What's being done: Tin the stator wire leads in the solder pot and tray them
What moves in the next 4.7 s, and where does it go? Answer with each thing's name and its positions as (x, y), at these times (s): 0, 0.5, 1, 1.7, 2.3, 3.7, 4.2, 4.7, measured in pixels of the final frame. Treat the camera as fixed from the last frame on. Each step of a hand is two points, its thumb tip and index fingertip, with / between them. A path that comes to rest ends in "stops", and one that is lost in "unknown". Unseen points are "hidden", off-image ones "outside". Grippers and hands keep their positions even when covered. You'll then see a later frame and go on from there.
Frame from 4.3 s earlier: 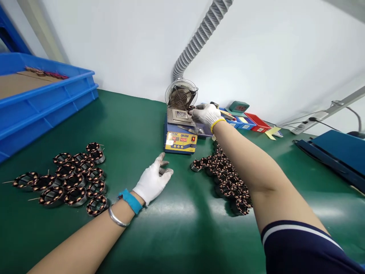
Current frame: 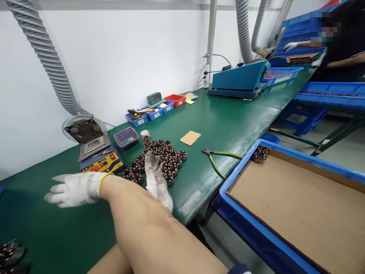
bunch of copper-wound stators: hidden hidden hidden (172, 173) (167, 177) (169, 179) (172, 181) (172, 177)
left hand: (157, 162)/(141, 151) (194, 196)/(184, 163) (176, 196)/(162, 166) (176, 182)/(163, 160) (169, 182)/(163, 165) (171, 190)/(163, 167) (172, 193)/(164, 169) (173, 191)/(166, 170)

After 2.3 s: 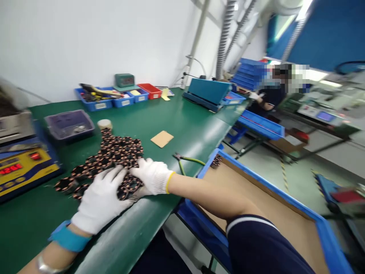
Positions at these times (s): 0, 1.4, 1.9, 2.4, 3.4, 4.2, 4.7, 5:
bunch of copper-wound stators: (130, 183) (133, 186) (137, 188) (136, 183) (132, 187) (223, 187) (218, 185) (217, 186)
left hand: (133, 190)/(127, 168) (134, 201)/(127, 172) (135, 204)/(129, 174) (137, 203)/(131, 175) (136, 200)/(131, 176) (227, 202)/(219, 183) (230, 216)/(219, 183) (221, 216)/(210, 198)
right hand: (132, 196)/(135, 174) (136, 204)/(140, 181) (139, 206)/(141, 184) (137, 201)/(140, 179) (138, 205)/(142, 183) (226, 202)/(221, 185) (223, 198)/(215, 175) (224, 200)/(225, 172)

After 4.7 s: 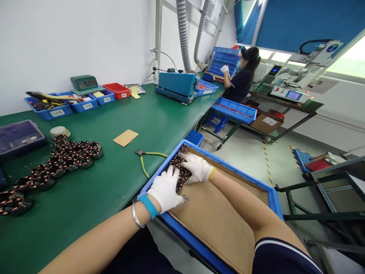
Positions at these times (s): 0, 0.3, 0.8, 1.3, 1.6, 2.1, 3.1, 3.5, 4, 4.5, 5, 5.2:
bunch of copper-wound stators: (181, 172) (179, 174) (180, 170) (177, 170) (175, 171) (171, 173) (174, 170) stops
left hand: (184, 197)/(177, 170) (176, 199)/(169, 186) (175, 202)/(167, 195) (177, 212)/(168, 199) (180, 218)/(167, 202) (171, 242)/(175, 206) (171, 236)/(180, 221) (173, 251)/(183, 230) (172, 256)/(184, 229) (174, 250)/(183, 225) stops
right hand: (186, 183)/(179, 164) (186, 185)/(189, 160) (186, 190)/(189, 170) (171, 191)/(169, 177) (180, 184)/(181, 170) (181, 181)/(180, 179) (195, 253)/(192, 232) (203, 265)/(201, 242) outside/(246, 253) outside (236, 201)/(251, 197) (232, 197)/(250, 193)

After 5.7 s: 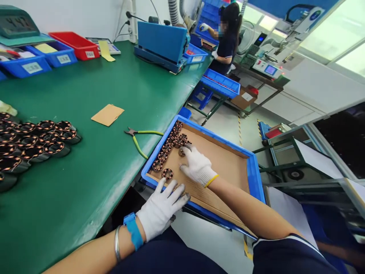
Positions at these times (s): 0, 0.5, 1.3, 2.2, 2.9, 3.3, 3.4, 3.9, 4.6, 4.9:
bunch of copper-wound stators: hidden hidden hidden outside (15, 161) (35, 176) (31, 177) (32, 179) (38, 174) (73, 153)
left hand: (176, 218)/(188, 195) (177, 215)/(190, 195) (177, 216)/(190, 195) (182, 213)/(184, 187) (39, 188)/outside (53, 185)/(10, 159) (53, 187)/(17, 158) (51, 193)/(32, 160) (55, 189)/(42, 167) (86, 166)/(75, 144)
right hand: (181, 164)/(182, 148) (183, 159)/(183, 149) (182, 150)/(181, 134) (181, 164)/(178, 157) (77, 170)/(54, 130) (66, 185)/(41, 155) (61, 189)/(36, 159) (60, 189)/(50, 164) (54, 190)/(56, 166) (87, 171)/(89, 151)

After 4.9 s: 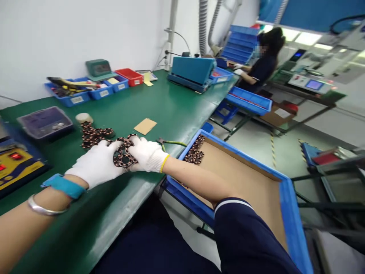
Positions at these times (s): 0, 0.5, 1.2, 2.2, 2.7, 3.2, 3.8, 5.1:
bunch of copper-wound stators: (125, 152) (233, 164) (215, 150) (206, 149) (214, 153) (213, 156) (211, 155) hidden
left hand: (130, 163)/(124, 146) (222, 173)/(229, 156) (201, 154)/(201, 134) (163, 197)/(165, 183) (162, 197)/(164, 182) (162, 197)/(165, 183) (162, 197)/(164, 182) (161, 195)/(162, 181)
right hand: (130, 167)/(132, 152) (226, 174)/(230, 164) (208, 161)/(215, 158) (208, 157)/(206, 152) (224, 151)/(230, 144) (216, 157)/(224, 151) (212, 167)/(213, 157) (210, 191)/(214, 180)

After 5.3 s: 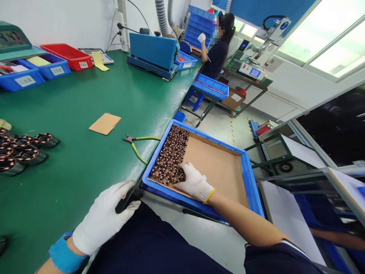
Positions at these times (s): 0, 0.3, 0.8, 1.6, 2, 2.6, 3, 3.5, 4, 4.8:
bunch of copper-wound stators: (22, 150) (22, 150) (22, 150) (17, 149) (20, 162) (31, 185) (42, 214) (34, 216) (36, 215) (48, 221)
left hand: (135, 201)/(134, 183) (136, 201)/(134, 184) (139, 205)/(139, 185) (60, 174)/outside (44, 142)/(15, 121) (33, 222)/(31, 155) (60, 242)/(38, 188) (63, 231)/(38, 191) (51, 228)/(34, 203) (71, 230)/(44, 208)
right hand: (176, 185)/(178, 168) (186, 183)/(184, 171) (192, 186)/(184, 176) (56, 171)/(32, 131) (49, 170)/(29, 139) (59, 191)/(36, 162) (73, 217)/(45, 185) (59, 231)/(58, 190) (60, 225)/(67, 190) (76, 227)/(71, 192)

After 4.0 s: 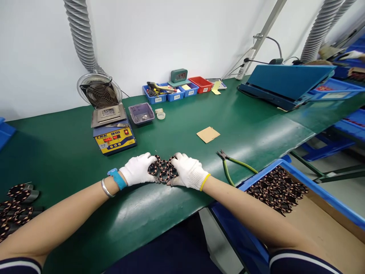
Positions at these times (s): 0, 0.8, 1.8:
bunch of copper-wound stators: (163, 170) (168, 178) (319, 263)
left hand: (161, 182)/(158, 162) (169, 192)/(162, 168) (279, 265)/(306, 243)
right hand: (165, 184)/(172, 165) (171, 192)/(174, 168) (293, 267)/(313, 256)

